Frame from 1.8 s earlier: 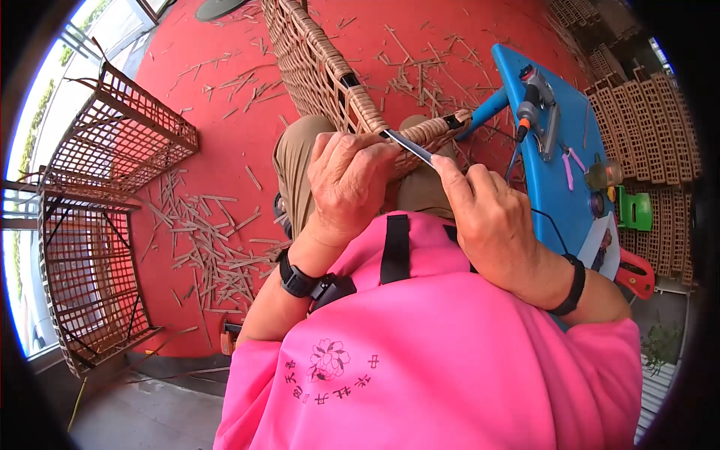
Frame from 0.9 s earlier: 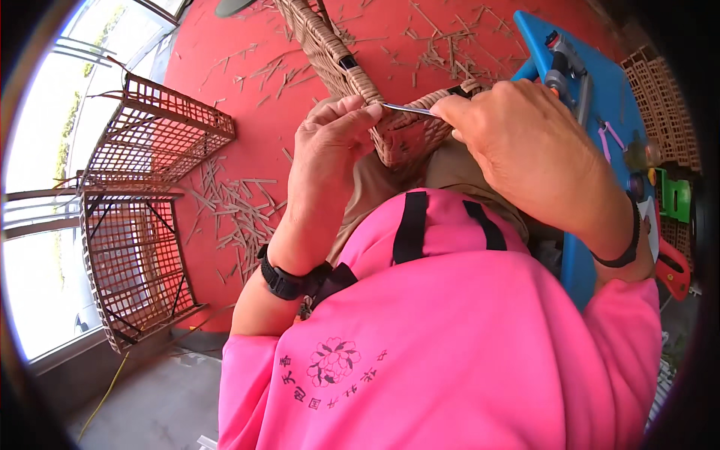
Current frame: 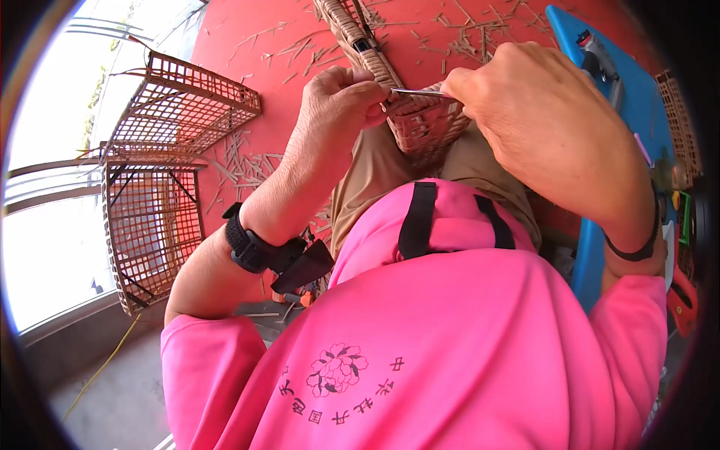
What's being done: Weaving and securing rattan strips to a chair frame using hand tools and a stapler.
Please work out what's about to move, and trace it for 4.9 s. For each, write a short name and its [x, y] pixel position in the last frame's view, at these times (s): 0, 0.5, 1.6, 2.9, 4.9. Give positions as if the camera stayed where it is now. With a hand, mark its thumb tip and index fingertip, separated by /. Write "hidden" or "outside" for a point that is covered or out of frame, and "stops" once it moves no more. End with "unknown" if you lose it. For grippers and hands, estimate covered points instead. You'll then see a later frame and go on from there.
woven rattan chair frame: [377, 73] [378, 74] [383, 69] [389, 69] [352, 48]
metal weaving blade tool: [424, 92] [425, 90] [439, 100] [512, 55] [469, 99]
left hand: [384, 87]/[384, 88] [386, 91]/[383, 93] [397, 88]/[392, 86] [412, 99]/[387, 82] [437, 125]/[403, 127]
right hand: [476, 94]/[480, 95] [475, 93]/[473, 93] [491, 125]/[476, 107] [547, 106]/[510, 84] [508, 119]/[496, 93]

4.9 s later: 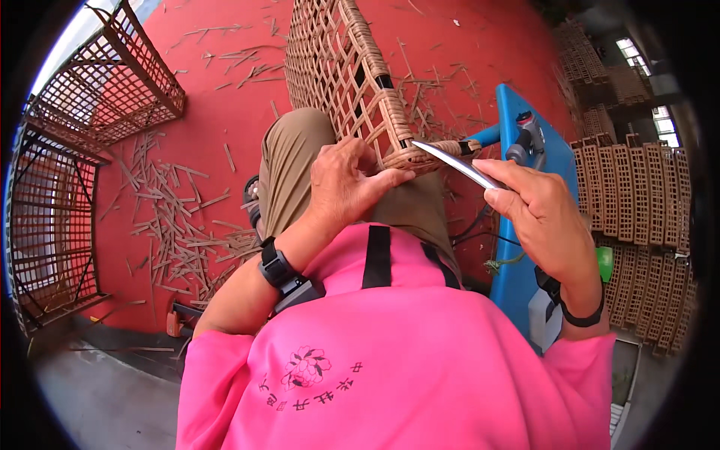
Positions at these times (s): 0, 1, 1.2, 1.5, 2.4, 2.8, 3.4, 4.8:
woven rattan chair frame: [343, 79] [364, 87] [381, 84] [386, 80] [347, 76] [348, 82] [341, 84] [343, 76]
metal weaving blade tool: [461, 166] [480, 185] [541, 206] [538, 252] hidden hidden hidden hidden
gray pneumatic staple gun: [525, 143] [525, 143] [525, 143] [525, 143] [546, 156] [547, 152] [509, 138] [507, 154]
left hand: [401, 176]/[364, 171] [381, 158]/[346, 165] [379, 157]/[346, 150] [381, 162]/[356, 155] [406, 175]/[383, 157] [413, 171]/[387, 155] [413, 175]/[391, 154] [406, 161]/[384, 126]
right hand: [493, 191]/[483, 167] [479, 210]/[486, 186] [527, 231]/[539, 220] [526, 262]/[542, 258] [543, 153]/[552, 147] [570, 201]/[545, 161] [543, 185]/[506, 151] [529, 203]/[506, 185]

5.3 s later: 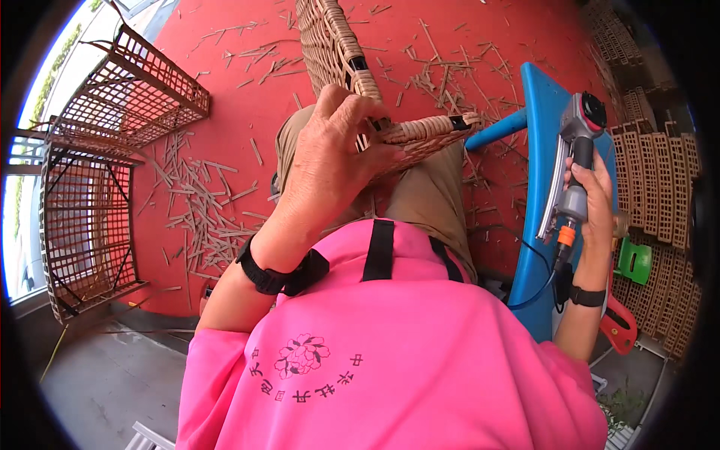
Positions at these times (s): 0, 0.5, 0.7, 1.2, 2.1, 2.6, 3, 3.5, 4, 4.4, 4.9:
woven rattan chair frame: [349, 73] [337, 38] [337, 32] [343, 49] [348, 53] [345, 36] [359, 50] [338, 54] [311, 74] [307, 100] [351, 100]
gray pneumatic staple gun: [576, 163] [556, 156] [559, 157] [567, 156] stops
long rattan strip: hidden hidden hidden hidden hidden outside outside [557, 35] [547, 131] [552, 171] [540, 286]
left hand: [386, 151]/[379, 113] [392, 166]/[392, 126] [385, 160]/[378, 123] [360, 134]/[347, 113] [330, 76]/[334, 47] [227, 62]/[260, 12] [238, 80]/[263, 33] [193, 61]/[203, 21] [467, 120]/[449, 85] [293, 97]/[304, 109] [325, 23]/outside
right hand: [575, 165]/[576, 143] [541, 155]/[569, 148] [551, 161]/[577, 155] [497, 104]/[482, 92] [434, 106]/[392, 98] [360, 61]/[382, 44] [477, 9]/[509, 13] [481, 42]/[478, 55] [449, 151]/[445, 138] [405, 85]/[380, 47] [451, 111]/[438, 80]

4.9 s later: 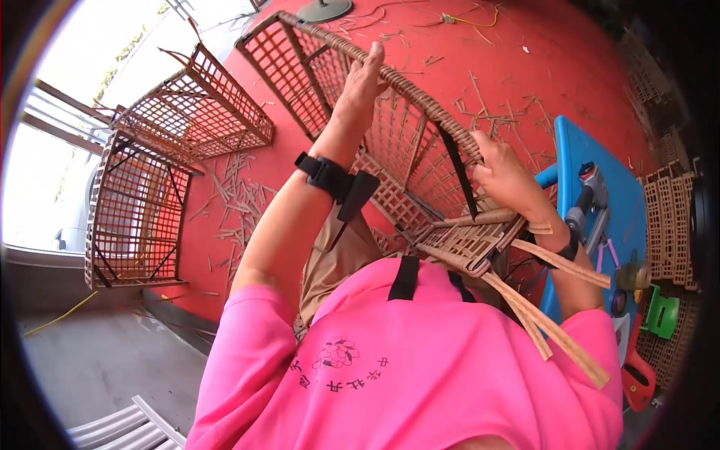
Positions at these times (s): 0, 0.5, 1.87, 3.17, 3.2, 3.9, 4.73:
woven rattan chair frame: [399, 152] [454, 131] [449, 105] [466, 122] [465, 122] [426, 109] [426, 109]
long rattan strip: [551, 326] [489, 118] [400, 72] [423, 100] [424, 109] [433, 207] [434, 197]
left hand: [379, 82]/[378, 45] [411, 144]/[428, 148] [420, 144]/[423, 149] [411, 164]/[416, 162] [415, 179]/[418, 175] [414, 253]/[417, 241] [415, 230]/[416, 219]
right hand: [481, 166]/[471, 138] [499, 130]/[506, 133] [472, 109]/[475, 90] [471, 258]/[461, 247] [459, 262]/[449, 245] [430, 192]/[421, 212] [429, 178]/[420, 200]

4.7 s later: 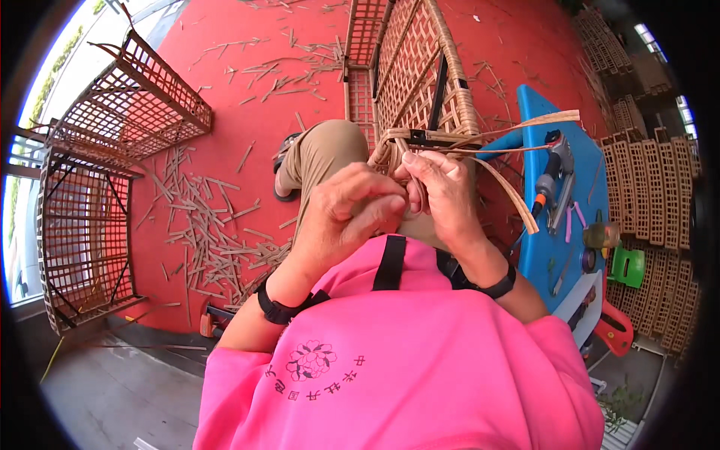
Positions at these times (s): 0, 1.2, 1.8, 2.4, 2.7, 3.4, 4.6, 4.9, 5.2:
woven rattan chair frame: [407, 81] [407, 81] [407, 81] [405, 53] [393, 48] [450, 75] [449, 134] [442, 154] [437, 159]
long rattan strip: [409, 174] [387, 89] [393, 92] [384, 112] [381, 117] [395, 169] [385, 147] [394, 156] [387, 167]
left hand: [400, 215]/[399, 202] [370, 31]/[368, 45] [348, 48]/[350, 51] [377, 187]/[380, 164] [372, 197]/[373, 170] [371, 194]/[384, 180] [366, 197]/[368, 194] [375, 190]/[374, 185] [364, 184]/[363, 177]
right hand: [409, 156]/[398, 180] [408, 200]/[418, 159] [479, 39]/[480, 38] [401, 2]/[415, 4] [411, 3]/outside [514, 49]/[525, 37] [580, 160]/[590, 159] [570, 231]/[578, 222] [570, 233]/[577, 231]

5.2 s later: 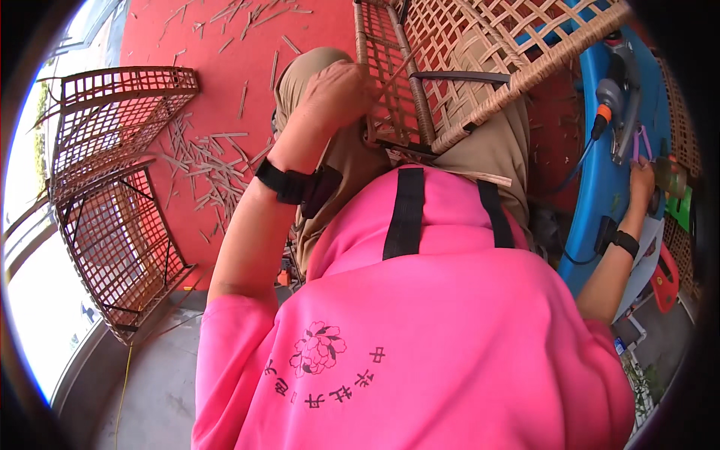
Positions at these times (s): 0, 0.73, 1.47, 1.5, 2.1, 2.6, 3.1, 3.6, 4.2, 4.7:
woven rattan chair frame: [461, 56] [466, 53] [466, 53] [466, 53] [466, 53] [466, 53] [466, 53] [466, 53] [472, 23] [449, 43]
pink-handled snips: [641, 143] [541, 36] [442, 83] [439, 94] [418, 151] [414, 151] [408, 145] [407, 140] [629, 126] [628, 146]
long rattan strip: [396, 74] [404, 73] [394, 63] [392, 66] [395, 67] [397, 62] [395, 60] [400, 59] hidden hidden
left hand: [370, 103]/[367, 93] [378, 41]/[382, 17] [396, 70]/[391, 53] [395, 83]/[384, 60] [383, 106]/[378, 99] [388, 101]/[380, 93] [390, 95]/[380, 87] [397, 91]/[382, 84] [363, 106]/[357, 100] [366, 138]/[367, 135]
right hand: [633, 157]/[640, 156] [610, 113]/[569, 80] [443, 117]/[401, 100] [439, 119]/[402, 109] [405, 157]/[414, 178] [403, 161]/[411, 178] [398, 174]/[418, 182] [396, 166]/[412, 177] [608, 154]/[611, 122] [649, 144]/[642, 144]

